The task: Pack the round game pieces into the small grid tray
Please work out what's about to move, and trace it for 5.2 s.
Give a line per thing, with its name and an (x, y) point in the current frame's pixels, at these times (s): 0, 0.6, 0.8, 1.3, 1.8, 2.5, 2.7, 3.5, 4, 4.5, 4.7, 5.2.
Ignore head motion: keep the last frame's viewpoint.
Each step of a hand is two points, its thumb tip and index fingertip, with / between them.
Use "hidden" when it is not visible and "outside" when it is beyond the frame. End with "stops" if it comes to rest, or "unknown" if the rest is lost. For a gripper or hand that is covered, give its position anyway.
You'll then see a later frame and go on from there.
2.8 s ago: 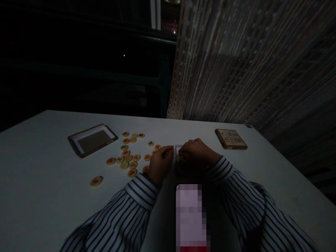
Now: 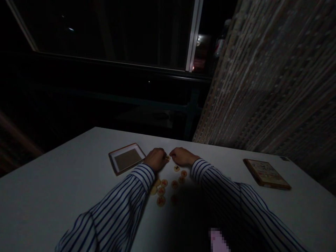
round wooden game piece with black character: (167, 158) (170, 154) (171, 152) (187, 160) (202, 172) (205, 180) (206, 180) (209, 185) (210, 180) (211, 177) (213, 175) (214, 177)
left hand: (169, 160)/(168, 161) (172, 155)/(171, 154) (173, 155)/(172, 152) (189, 164)/(188, 157) (207, 177)/(202, 168) (205, 177)/(204, 172) (205, 179)/(202, 176) (208, 182)/(205, 177) (208, 180)/(206, 175) (208, 177)/(206, 173) (206, 177)/(203, 173) (206, 180)/(205, 179)
right hand: (174, 158)/(170, 159) (175, 153)/(170, 155) (177, 152)/(173, 154) (193, 160)/(188, 161) (207, 172)/(202, 170) (208, 179)/(205, 177) (210, 181)/(205, 177) (209, 181)/(208, 180) (213, 185)/(206, 178) (213, 183)/(207, 176) (215, 180)/(210, 173) (214, 181)/(211, 176)

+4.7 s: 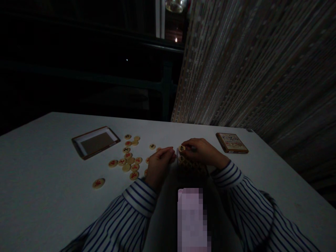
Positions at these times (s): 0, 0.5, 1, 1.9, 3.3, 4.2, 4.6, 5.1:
right hand: (183, 152)/(180, 147) (185, 154)/(183, 151) (183, 155)/(182, 152) (184, 154)/(183, 154) stops

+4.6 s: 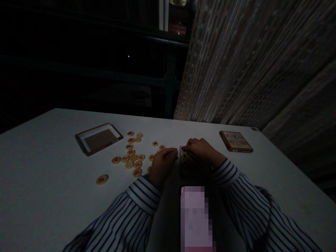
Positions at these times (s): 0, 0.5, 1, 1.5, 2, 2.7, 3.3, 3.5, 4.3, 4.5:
left hand: (178, 151)/(178, 151) (178, 151)/(178, 152) (178, 151)/(178, 152) (180, 160)/(179, 156) (184, 171)/(184, 160) (182, 172)/(187, 163) (181, 173)/(186, 162) (183, 173)/(186, 162) (181, 168)/(181, 170) (179, 167)/(180, 169)
right hand: (187, 153)/(184, 152) (187, 152)/(184, 152) (188, 152)/(183, 149) (204, 149)/(198, 143) (211, 177)/(207, 156) (211, 175)/(206, 157) (210, 179)/(208, 158) (202, 201)/(198, 168) (213, 171)/(210, 171) (216, 168)/(212, 169)

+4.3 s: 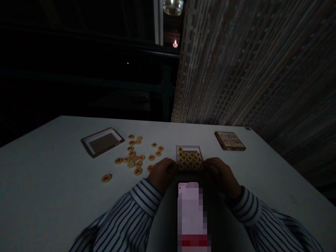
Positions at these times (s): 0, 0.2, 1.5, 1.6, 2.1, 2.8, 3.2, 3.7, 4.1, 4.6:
round wooden game piece with black character: (154, 145) (154, 145) (154, 145) (154, 146) (154, 145) (163, 146) (170, 143) (178, 148) (180, 145) (181, 143)
left hand: (178, 166)/(178, 168) (176, 165)/(177, 167) (146, 146)/(151, 140) (146, 147)/(151, 140) (146, 144)/(148, 139) (161, 145)/(161, 145) (169, 145)/(168, 144) (178, 146)/(177, 145) (179, 145)/(178, 143) (179, 143)/(180, 142)
right hand: (207, 168)/(204, 167) (209, 165)/(206, 166) (154, 148)/(158, 146) (152, 148)/(157, 146) (152, 147)/(155, 144) (163, 150)/(161, 145) (170, 148)/(169, 145) (180, 145)/(175, 145) (183, 146)/(179, 143) (182, 148)/(180, 142)

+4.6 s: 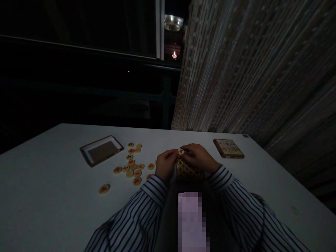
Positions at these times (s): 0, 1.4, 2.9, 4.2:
round wooden game piece with black character: (181, 151) (186, 157) (186, 158) hidden
left hand: (179, 152)/(179, 151) (178, 161)/(178, 160) stops
right hand: (182, 156)/(180, 150) (188, 159)/(188, 157) (187, 159)/(187, 158) (185, 157)/(188, 159)

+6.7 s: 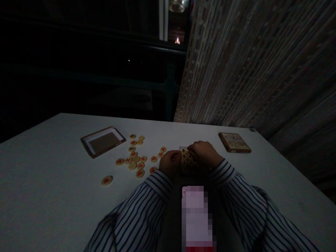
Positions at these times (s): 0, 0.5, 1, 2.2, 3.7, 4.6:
left hand: (181, 154)/(182, 154) (181, 154)/(182, 154) (181, 154)/(182, 155) (181, 154)/(181, 154) (154, 159)/(155, 158) (117, 150)/(123, 150)
right hand: (190, 151)/(191, 152) (190, 151)/(191, 152) (190, 152)/(190, 152) (192, 151)/(192, 152) (198, 138)/(195, 136) (136, 151)/(138, 148)

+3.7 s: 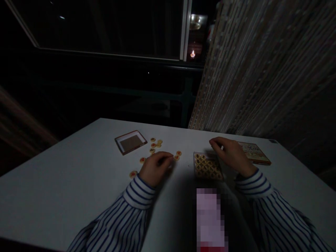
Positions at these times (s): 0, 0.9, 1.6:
left hand: (173, 159)/(174, 158) (142, 150)/(146, 150) (141, 150)/(143, 147)
right hand: (212, 143)/(209, 141) (156, 151)/(158, 149) (149, 152)/(152, 149)

